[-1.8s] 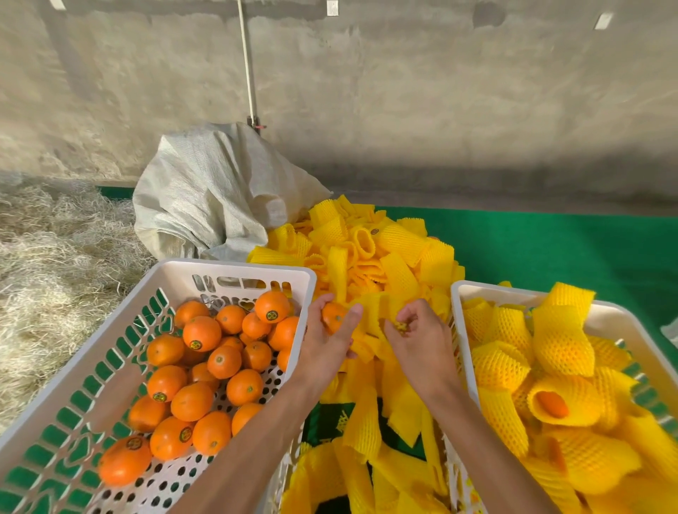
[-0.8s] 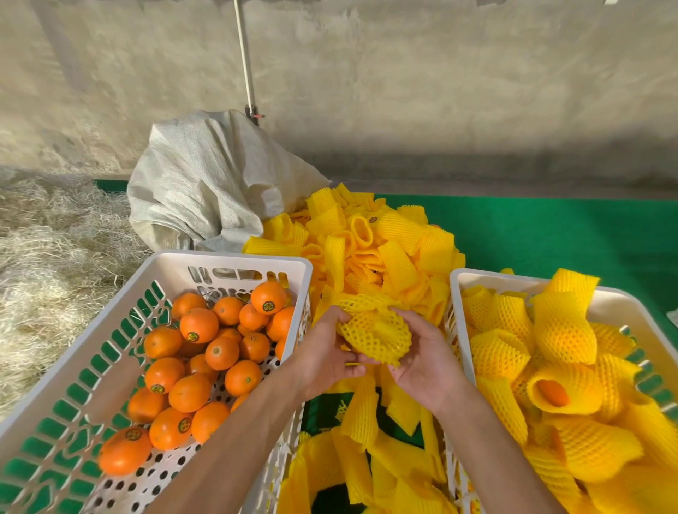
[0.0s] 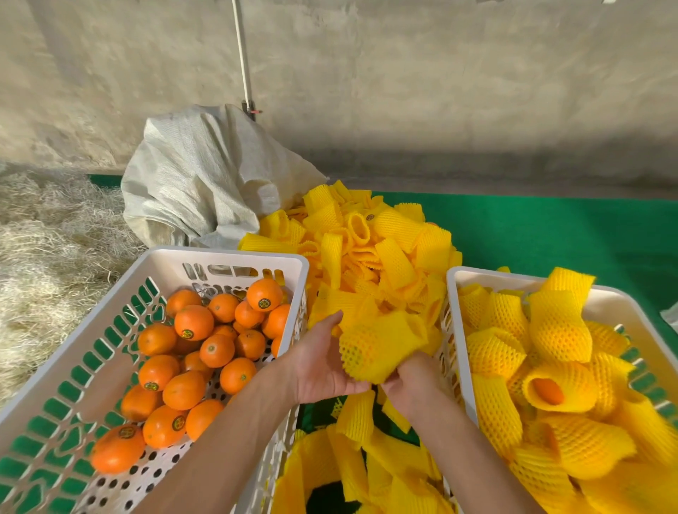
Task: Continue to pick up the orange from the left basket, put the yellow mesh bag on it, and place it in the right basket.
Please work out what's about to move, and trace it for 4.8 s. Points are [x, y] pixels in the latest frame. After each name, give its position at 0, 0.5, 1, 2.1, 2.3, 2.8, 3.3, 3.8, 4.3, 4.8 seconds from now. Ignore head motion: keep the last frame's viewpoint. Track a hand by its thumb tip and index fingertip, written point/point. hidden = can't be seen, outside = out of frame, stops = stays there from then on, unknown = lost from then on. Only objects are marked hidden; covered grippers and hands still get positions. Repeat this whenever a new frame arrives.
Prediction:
orange: [367, 351] [353, 314] [367, 315] [504, 293] [482, 299] stops
yellow mesh sleeve: [381, 344] [356, 310] [368, 313] [504, 289] [479, 287] stops
orange: [265, 294] [265, 294] [265, 294] [265, 294] [265, 294] [265, 294] [265, 294] [268, 294] [289, 264] [345, 303]
yellow mesh sleeve: hidden hidden hidden hidden hidden hidden [357, 314] [336, 316] [362, 284] [372, 306]
left hand: [348, 310]/[378, 338] [350, 303]/[353, 299] [352, 295]/[352, 287] [359, 315]/[365, 312] [360, 320]/[364, 319] [352, 325]/[341, 317] [333, 295]/[341, 290] [277, 310]/[269, 281] [306, 266]/[277, 239] [365, 294]/[346, 277]
right hand: [396, 335]/[387, 330] [407, 298]/[402, 286] [397, 300]/[371, 301] [502, 291]/[463, 286] [469, 290]/[451, 284] [371, 338]/[371, 316] [365, 322]/[371, 309] [363, 302]/[371, 284] [390, 287]/[384, 289] [370, 308]/[377, 296]

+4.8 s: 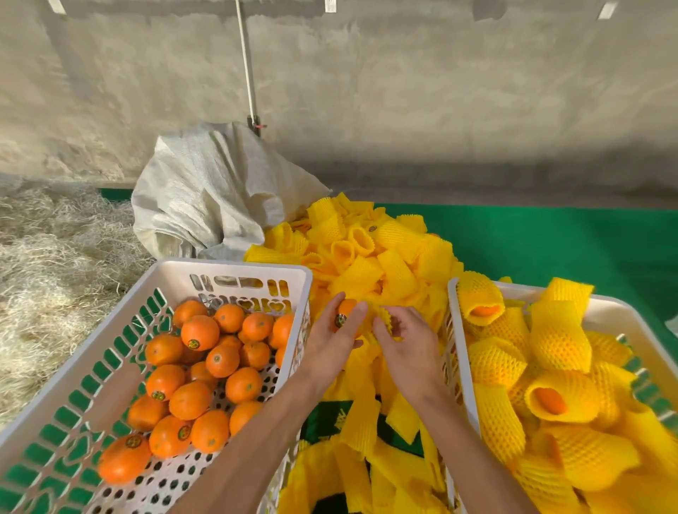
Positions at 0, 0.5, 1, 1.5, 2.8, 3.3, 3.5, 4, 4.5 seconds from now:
orange: [347, 314] [355, 326] [363, 329] [369, 325] [539, 288] outside outside hidden hidden
yellow mesh sleeve: [373, 316] [362, 320] [361, 325] [365, 326] [556, 290] outside outside hidden hidden
left hand: [368, 304]/[349, 288] [348, 326]/[355, 301] [342, 326]/[352, 320] [345, 322]/[359, 316] [356, 308]/[378, 320] [362, 314]/[379, 326] [367, 315]/[380, 328] [341, 302]/[352, 310] [334, 301]/[339, 303]
right hand: [373, 318]/[379, 306] [379, 320]/[374, 307] [387, 307]/[380, 305] [388, 310]/[383, 306] [534, 304]/[475, 286] [519, 301]/[493, 304] [469, 297]/[461, 299] [368, 357]/[366, 335] [340, 356]/[345, 337]

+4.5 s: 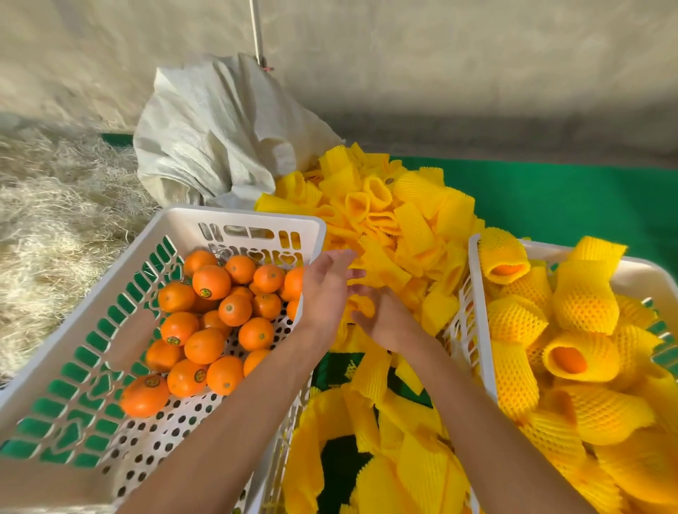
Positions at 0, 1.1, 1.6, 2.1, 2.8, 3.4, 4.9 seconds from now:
orange: [235, 309] [268, 234] [357, 265] [358, 274] [364, 278] [383, 283] [376, 280]
yellow mesh sleeve: hidden [365, 244] [383, 254] [381, 261] [395, 273] [391, 278] [376, 284]
left hand: [351, 253]/[356, 255] [282, 242]/[284, 223] [400, 271]/[373, 240] [376, 266]/[373, 248] [398, 284]/[373, 248] [362, 278]/[372, 263] [353, 279]/[363, 276]
right hand: [353, 309]/[358, 291] [387, 258]/[399, 255] [409, 278]/[406, 249] [391, 276]/[397, 259] [412, 273]/[406, 296] [421, 272]/[407, 259] [402, 273]/[397, 271]

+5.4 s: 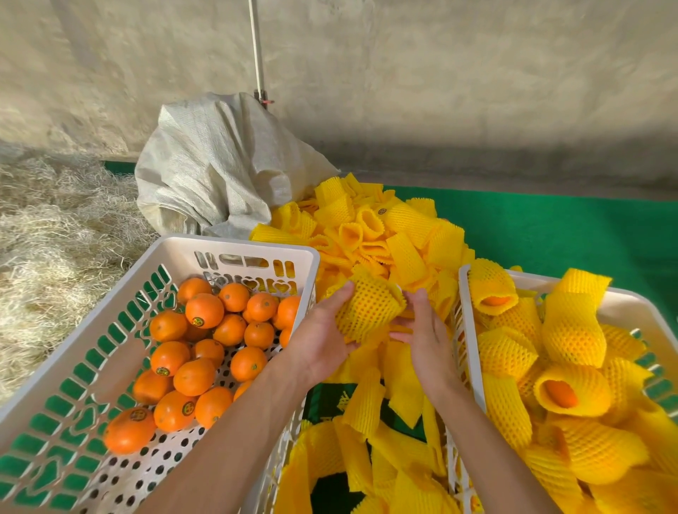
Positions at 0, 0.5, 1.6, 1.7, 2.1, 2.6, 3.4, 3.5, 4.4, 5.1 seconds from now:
orange: [367, 305] [362, 311] [544, 315] [545, 317] [545, 317] [545, 317] hidden hidden hidden hidden
yellow mesh sleeve: [367, 304] [362, 310] [549, 315] stops
orange: [244, 391] [244, 391] [244, 391] [244, 391] [244, 391] [244, 391] [244, 391] [244, 391] [257, 314] [386, 306]
yellow mesh sleeve: hidden hidden hidden hidden hidden hidden [356, 327] [355, 331] [352, 312] [374, 307]
left hand: [353, 283]/[363, 284] [356, 296]/[367, 288] [365, 305]/[369, 293] [366, 306]/[368, 295] [356, 309]/[354, 302] [349, 310]/[329, 303] [272, 326]/[275, 330] [265, 374]/[264, 366] [284, 319]/[248, 312] [393, 295]/[393, 291]
right hand: [418, 292]/[398, 286] [382, 309]/[385, 285] [561, 315]/[485, 287] [543, 306]/[476, 286] [402, 317]/[399, 313] [361, 362]/[355, 333] [351, 328]/[363, 294] [353, 327]/[363, 297] [377, 303]/[363, 310] [365, 311]/[388, 277]

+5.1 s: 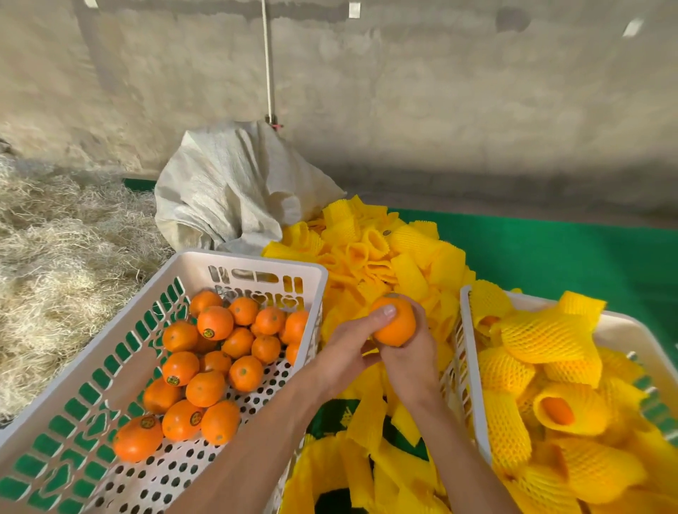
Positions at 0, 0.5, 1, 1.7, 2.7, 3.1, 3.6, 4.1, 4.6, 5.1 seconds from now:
orange: [393, 320] [371, 309] [368, 317] [375, 326] [370, 322] [358, 315] [357, 306] [395, 309] [511, 311] hidden
yellow mesh sleeve: [379, 323] [394, 320] [397, 319] [398, 314] [371, 309] [359, 304] [358, 303] [393, 307] [505, 308] [567, 413]
left hand: [399, 311]/[398, 308] [376, 301]/[376, 306] [384, 312]/[369, 316] [388, 322]/[378, 312] [384, 318]/[356, 305] [365, 302]/[340, 294] [364, 312]/[340, 293] [380, 331]/[370, 287] [366, 321]/[359, 297] [365, 326]/[362, 306]
right hand: [371, 326]/[393, 295] [378, 319]/[385, 303] [395, 313]/[385, 311] [397, 309]/[397, 304] [398, 316]/[395, 311] [376, 323]/[388, 307] [381, 325]/[384, 304] [389, 306]/[395, 305] [517, 319]/[472, 303] [512, 311]/[495, 313]

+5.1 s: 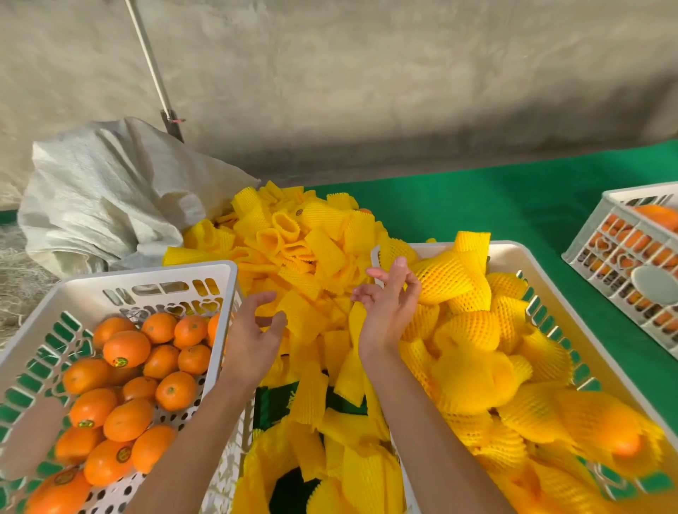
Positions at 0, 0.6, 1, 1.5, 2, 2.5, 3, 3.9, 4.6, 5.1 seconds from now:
orange: [176, 391] [176, 391] [176, 391] [176, 391] [176, 393] [179, 358] [267, 297] [301, 310] [283, 320] [276, 318]
yellow mesh sleeve: hidden hidden hidden hidden [291, 331] [287, 322] [301, 281] hidden [312, 320] [301, 306]
left hand: [280, 309]/[274, 291] [280, 311]/[273, 296] [277, 314]/[272, 300] [256, 301]/[264, 291] [196, 386]/[178, 362] [186, 354]/[164, 341] [264, 285]/[257, 286] [291, 301]/[304, 298] [302, 309]/[285, 311] [306, 317]/[273, 305]
right hand: [401, 261]/[392, 266] [310, 322]/[320, 306] [293, 348]/[290, 329] [292, 320]/[298, 316] [283, 335]/[294, 316] [286, 318]/[302, 321] [288, 300]/[294, 287] [301, 322]/[320, 302] [311, 296]/[320, 319] [289, 303]/[289, 296]

